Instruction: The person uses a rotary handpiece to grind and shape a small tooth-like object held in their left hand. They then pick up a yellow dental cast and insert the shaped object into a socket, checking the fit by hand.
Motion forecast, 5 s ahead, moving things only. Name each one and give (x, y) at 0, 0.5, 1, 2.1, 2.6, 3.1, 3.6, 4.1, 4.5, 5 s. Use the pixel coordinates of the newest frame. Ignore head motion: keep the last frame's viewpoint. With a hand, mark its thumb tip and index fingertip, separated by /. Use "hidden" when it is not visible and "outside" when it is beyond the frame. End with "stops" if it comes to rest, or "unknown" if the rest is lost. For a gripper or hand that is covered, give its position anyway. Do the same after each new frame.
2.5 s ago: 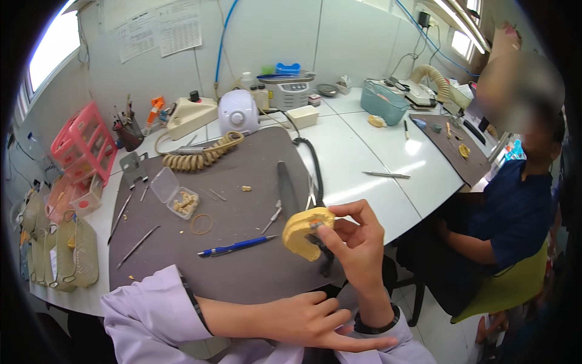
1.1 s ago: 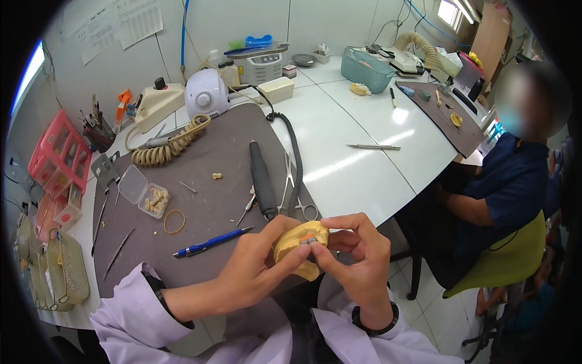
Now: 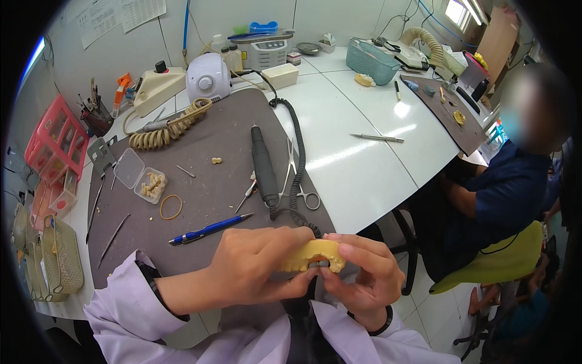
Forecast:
yellow dental cast: (314, 255) (313, 251) (307, 252) (323, 237) (322, 238) (313, 241) (309, 244) stops
left hand: (308, 271)/(307, 237) (310, 273)/(307, 234) (308, 268)/(301, 240) (315, 253)/(318, 220) (314, 254)/(317, 221) (311, 238)/(317, 230) (306, 229)/(317, 232) (302, 221)/(312, 233) (302, 223)/(317, 230) (313, 257)/(310, 231)
right hand: (317, 269)/(341, 244) (317, 263)/(342, 237) (314, 263)/(335, 236) (337, 245)/(353, 218) (335, 246)/(353, 219) (327, 240)/(336, 215) (327, 246)/(333, 218) (323, 247)/(334, 222) (325, 246)/(336, 223) (322, 256)/(332, 236)

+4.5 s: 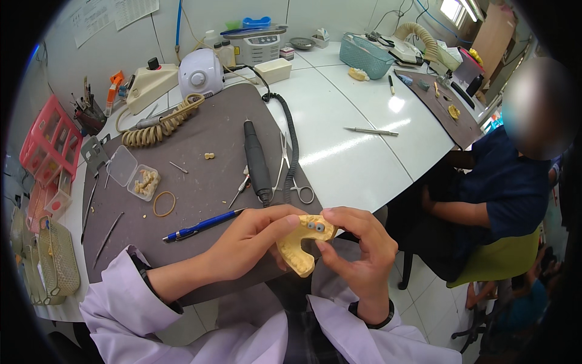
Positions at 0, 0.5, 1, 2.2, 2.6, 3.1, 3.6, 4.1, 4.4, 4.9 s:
yellow dental cast: (301, 239) (303, 241) (302, 233) (290, 229) (246, 264) (220, 264) (227, 251) (228, 252) (224, 254) (217, 246)
left hand: (296, 216)/(311, 224) (308, 251)/(304, 225) (307, 243)/(297, 224) (299, 253)/(279, 217) (250, 282)/(232, 250) (214, 262)/(217, 251) (236, 281)/(212, 232) (250, 290)/(212, 230) (247, 287)/(207, 230) (213, 252)/(213, 233)
right hand: (320, 240)/(331, 216) (317, 250)/(327, 230) (317, 246)/(324, 206) (302, 233)/(307, 200) (259, 268)/(255, 231) (240, 266)/(229, 230) (246, 251)/(242, 217) (246, 251)/(243, 219) (242, 253)/(233, 224) (244, 242)/(221, 216)

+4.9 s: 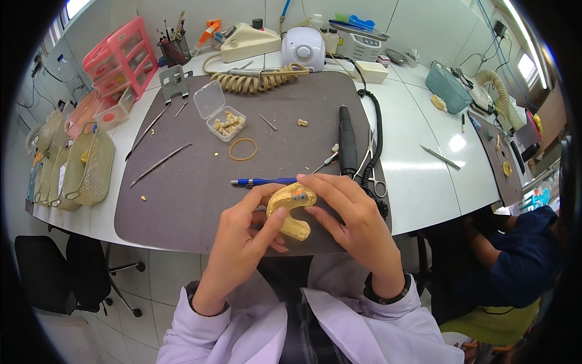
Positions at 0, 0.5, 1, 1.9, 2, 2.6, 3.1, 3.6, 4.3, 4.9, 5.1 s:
yellow dental cast: (289, 206) (296, 212) (296, 217) (290, 227) (290, 226) (281, 227) (300, 213) (309, 224) (302, 229) (295, 243) (291, 250)
left hand: (285, 210)/(287, 193) (288, 222)/(291, 192) (305, 238)/(294, 201) (302, 232)/(290, 212) (304, 232)/(292, 213) (295, 229)/(285, 215) (288, 226)/(286, 200) (292, 237)/(297, 206) (305, 263)/(298, 206) (309, 297)/(296, 216) (309, 264)/(297, 206)
right hand: (315, 211)/(307, 177) (323, 219)/(317, 190) (323, 221)/(319, 194) (312, 235)/(309, 197) (312, 233)/(310, 197) (303, 240)/(302, 204) (319, 222)/(326, 185) (325, 233)/(328, 206) (315, 232)/(330, 209) (303, 258)/(328, 231) (301, 264)/(323, 233)

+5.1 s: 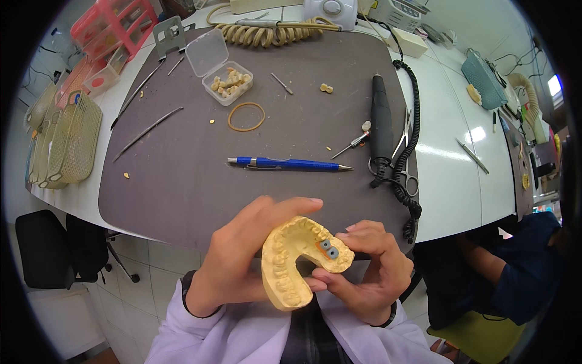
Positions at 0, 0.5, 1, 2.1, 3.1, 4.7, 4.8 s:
yellow dental cast: (298, 258) (305, 271) (308, 269) (298, 252) (345, 215) (353, 230) (353, 231)
left hand: (318, 275)/(313, 205) (324, 277)/(299, 227) (320, 272)/(294, 227) (313, 251)/(308, 205) (353, 221)/(343, 178) (358, 234)/(354, 189) (358, 235)/(353, 190)
right hand: (308, 273)/(341, 240) (310, 274)/(338, 239) (313, 269)/(329, 240) (322, 267)/(348, 227) (453, 181)/(461, 169) (452, 183)/(454, 179) (452, 183)/(454, 179)

